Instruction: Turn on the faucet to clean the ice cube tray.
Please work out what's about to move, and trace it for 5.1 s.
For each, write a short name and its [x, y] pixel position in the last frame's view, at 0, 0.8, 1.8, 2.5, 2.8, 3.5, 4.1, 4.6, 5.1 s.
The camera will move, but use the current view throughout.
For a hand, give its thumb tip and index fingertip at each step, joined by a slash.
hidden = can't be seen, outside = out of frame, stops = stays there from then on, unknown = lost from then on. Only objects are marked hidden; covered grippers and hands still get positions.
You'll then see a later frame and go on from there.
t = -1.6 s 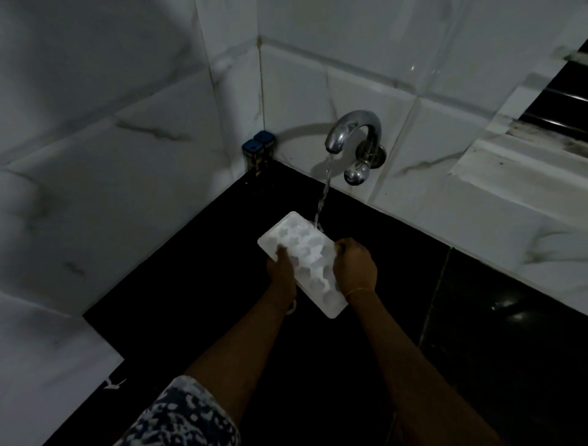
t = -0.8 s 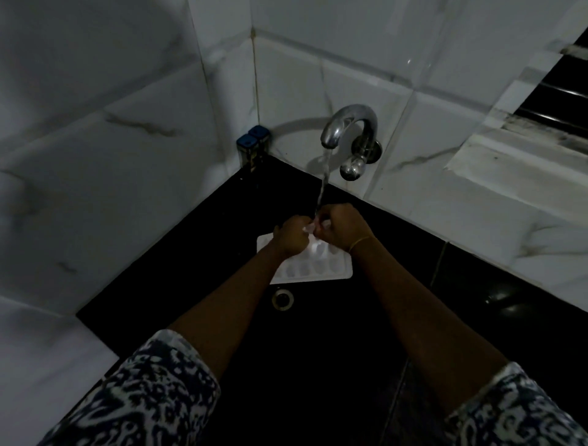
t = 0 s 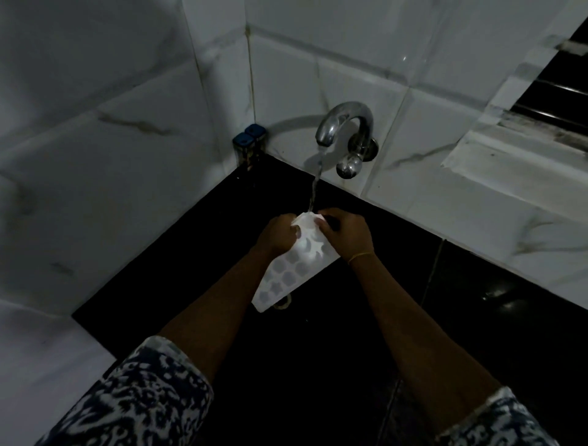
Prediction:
white ice cube tray: [296, 261] [296, 257] [293, 250] [299, 250] [309, 256] [314, 225] [306, 232] [328, 224] [322, 233]
left hand: [295, 227]/[296, 222] [271, 230]/[263, 226] [277, 236]/[263, 237] unknown
right hand: [318, 220]/[320, 216] [318, 230]/[320, 232] [327, 254]/[334, 255] [310, 226]/[306, 228] [307, 220]/[311, 216] [308, 209]/[307, 214] [334, 204]/[324, 211] [371, 196]/[358, 201] [365, 239]/[379, 227]

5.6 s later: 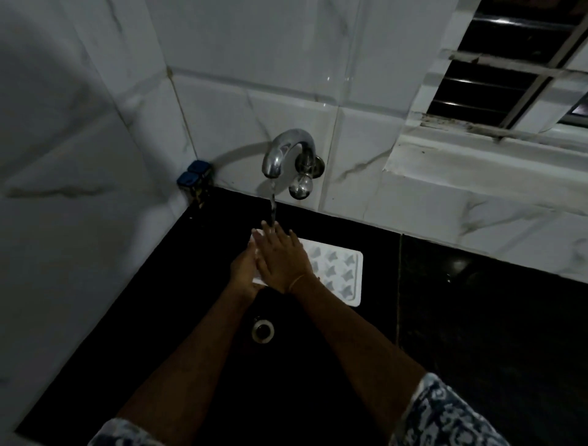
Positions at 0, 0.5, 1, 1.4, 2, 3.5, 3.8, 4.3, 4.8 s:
white ice cube tray: [314, 268] [311, 272] [300, 266] [311, 266] [297, 307] [290, 294] [283, 288] [289, 279] [287, 275]
left hand: [257, 237]/[270, 243] [256, 246]/[274, 252] [249, 236]/[267, 247] [256, 245]/[272, 250] [242, 232]/[269, 248] [271, 241]/[276, 248] [267, 239]/[271, 242] [257, 237]/[264, 243] [248, 232]/[252, 235]
right hand: [258, 253]/[259, 227] [269, 273]/[264, 259] [269, 283]/[264, 272] [266, 260]/[269, 236] [262, 250]/[264, 252] [277, 245]/[282, 245] [268, 242]/[275, 244] [287, 257]/[293, 253] [293, 255]/[300, 251]

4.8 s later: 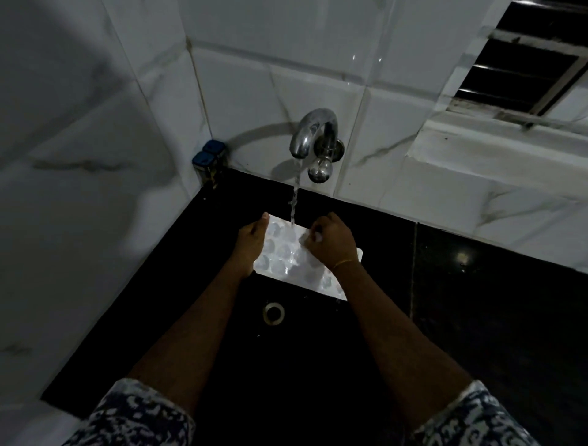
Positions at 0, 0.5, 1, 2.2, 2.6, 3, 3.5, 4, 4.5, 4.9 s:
white ice cube tray: [302, 258] [296, 259] [293, 257] [274, 275] [276, 275] [275, 262] [278, 262] [293, 252] [302, 263] [302, 267]
left hand: [265, 214]/[268, 218] [255, 224]/[263, 233] [249, 233]/[253, 239] [287, 236]/[288, 236] [278, 234]/[282, 240] [250, 222]/[257, 226] [252, 233]/[258, 235] [265, 217]/[274, 227] [297, 228]/[285, 228] [281, 239]/[285, 243]
right hand: [309, 239]/[317, 235] [315, 240]/[323, 234] [333, 237]/[325, 229] [301, 230]/[304, 233] [309, 239]/[311, 238] [306, 257]/[313, 239] [300, 250]/[302, 255] [302, 276]/[306, 250] [314, 271]/[316, 261] [311, 263]/[311, 265]

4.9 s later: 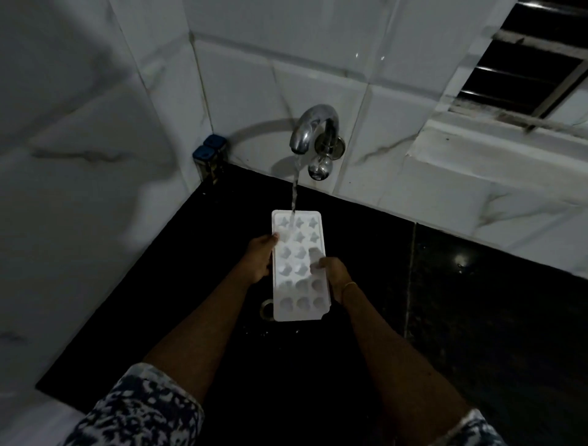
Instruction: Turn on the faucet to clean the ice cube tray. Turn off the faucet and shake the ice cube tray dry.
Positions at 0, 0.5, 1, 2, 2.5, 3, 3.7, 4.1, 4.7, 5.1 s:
white ice cube tray: [300, 264] [290, 253] [291, 255] [288, 264] [289, 280] [288, 245] [293, 297] [241, 280] [274, 289] [380, 357]
left hand: [280, 236]/[283, 240] [272, 225]/[275, 226] [273, 225]/[276, 228] [273, 239]/[268, 236] [275, 279]/[272, 281] [271, 250]/[261, 248] [275, 286]/[271, 288] [250, 262]/[259, 272] [238, 288]/[247, 281] [331, 343]/[326, 324]
right hand: [309, 261]/[308, 263] [306, 154]/[307, 167] [314, 159]/[316, 169] [289, 264]/[293, 258] [290, 276]/[293, 274] [293, 252]/[298, 243] [292, 301]/[309, 286] [268, 311]/[270, 286] [323, 303]/[332, 290] [435, 394]/[440, 383]

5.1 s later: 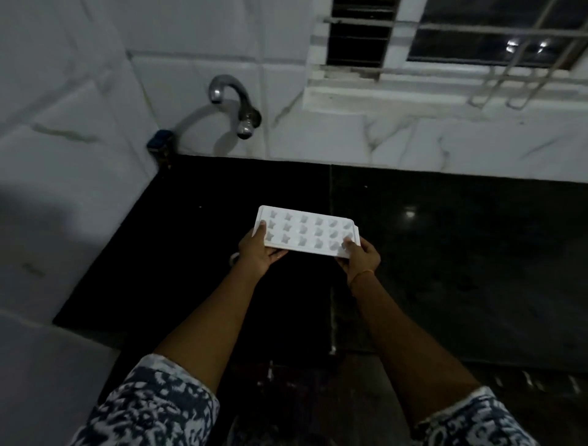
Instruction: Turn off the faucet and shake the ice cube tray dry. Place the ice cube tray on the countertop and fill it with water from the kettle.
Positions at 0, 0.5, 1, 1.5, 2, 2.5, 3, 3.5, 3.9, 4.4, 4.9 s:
white ice cube tray: [306, 232] [469, 300] outside outside outside outside outside outside outside stops
left hand: [268, 226]/[267, 224] [446, 275]/[443, 281] outside outside outside outside outside outside outside outside outside
right hand: [343, 241]/[349, 238] [546, 332]/[546, 326] outside outside outside outside outside outside outside outside outside

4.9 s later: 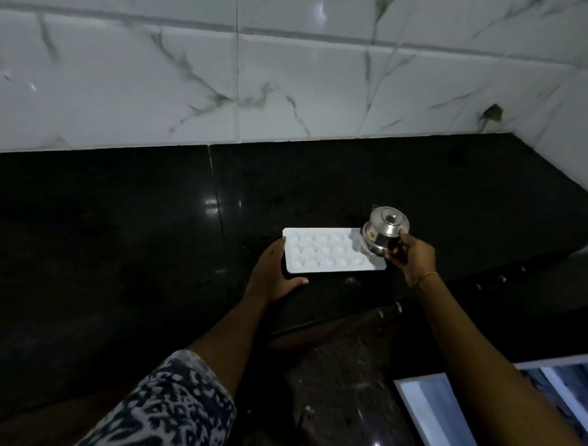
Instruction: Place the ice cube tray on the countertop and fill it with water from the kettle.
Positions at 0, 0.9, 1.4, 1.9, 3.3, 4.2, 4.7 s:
small steel kettle: [385, 231] [337, 259] [340, 259] [341, 255] [340, 241] [337, 230] [339, 227]
left hand: [307, 282]/[283, 239] [303, 271]/[282, 238] stops
right hand: [396, 233]/[391, 237] [350, 247]/[359, 264] [349, 245]/[361, 264] [352, 242]/[359, 257] [348, 224]/[355, 238] [346, 215]/[352, 229] [348, 210]/[354, 222]

